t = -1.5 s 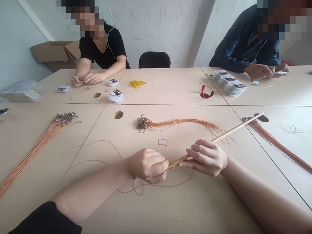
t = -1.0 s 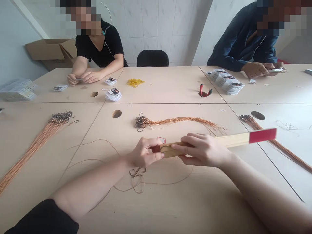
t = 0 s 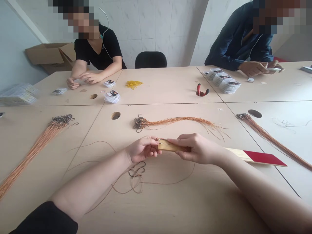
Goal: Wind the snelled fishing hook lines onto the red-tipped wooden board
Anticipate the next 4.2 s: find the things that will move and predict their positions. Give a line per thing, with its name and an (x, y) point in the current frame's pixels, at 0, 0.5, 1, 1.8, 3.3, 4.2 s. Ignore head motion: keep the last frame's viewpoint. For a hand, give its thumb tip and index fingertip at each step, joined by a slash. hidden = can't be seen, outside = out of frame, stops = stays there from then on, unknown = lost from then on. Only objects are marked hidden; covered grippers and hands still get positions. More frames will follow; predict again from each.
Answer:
red-tipped wooden board: (222, 153) (219, 149) (216, 146) (213, 147) (210, 147) (210, 147)
snelled hook with orange line: (166, 144) (165, 141) (162, 138) (161, 140) (163, 117) hidden
left hand: (159, 144)/(161, 143) (160, 141)/(158, 143) (158, 140)/(157, 141) (155, 145)/(153, 147) (133, 118)/(132, 121) (133, 122)/(131, 124)
right hand: (180, 153)/(167, 140) (180, 148)/(168, 139) (176, 146)/(166, 137) (173, 149)/(164, 142) (198, 117)/(195, 117) (197, 121)/(196, 121)

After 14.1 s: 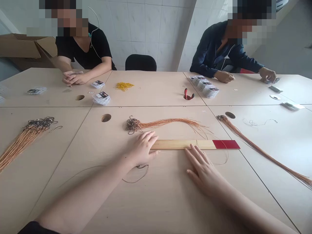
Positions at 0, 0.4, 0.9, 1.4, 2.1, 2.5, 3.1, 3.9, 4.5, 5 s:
red-tipped wooden board: (194, 144) (191, 144) (188, 140) (187, 137) (190, 137) (191, 137) stops
snelled hook with orange line: (214, 162) (214, 162) (200, 162) (204, 165) (163, 145) (166, 147) (165, 148) (161, 156) (162, 154) (164, 146)
left hand: (159, 151)/(159, 137) (158, 150)/(159, 140) (156, 143)/(153, 132) (150, 132)/(149, 130) (150, 131)/(154, 134) (154, 138)/(155, 141) (155, 141)/(155, 142) (156, 142)/(157, 141) (154, 139)/(154, 140) (154, 140)/(153, 140)
right hand: (187, 167)/(186, 148) (196, 165)/(196, 156) (204, 165)/(208, 173) (216, 166)/(213, 167) (164, 138)/(158, 141) (161, 142)/(155, 143) (162, 143)/(156, 144) (158, 143)/(158, 144) (157, 147)/(153, 144) (168, 132)/(165, 135)

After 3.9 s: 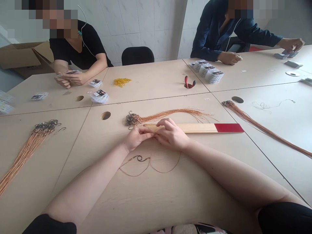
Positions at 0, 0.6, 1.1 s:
snelled hook with orange line: (152, 148) (154, 146) (154, 138)
right hand: (158, 136)/(158, 137) (156, 140)/(153, 138) (165, 124)/(163, 127)

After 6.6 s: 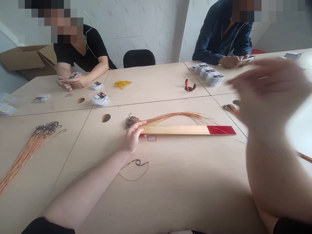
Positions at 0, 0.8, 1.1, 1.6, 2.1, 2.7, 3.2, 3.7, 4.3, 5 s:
snelled hook with orange line: (188, 129) (157, 134) (157, 134) (157, 136) (154, 136) (152, 131) (152, 131) stops
left hand: (143, 129)/(147, 123) (153, 136)/(154, 132) (155, 139)/(157, 135) (156, 140)/(157, 137) (150, 137)/(147, 142) (147, 130)/(147, 133) (147, 129)/(147, 132) (147, 129)/(146, 131) (150, 132)/(148, 128) (150, 132)/(149, 129)

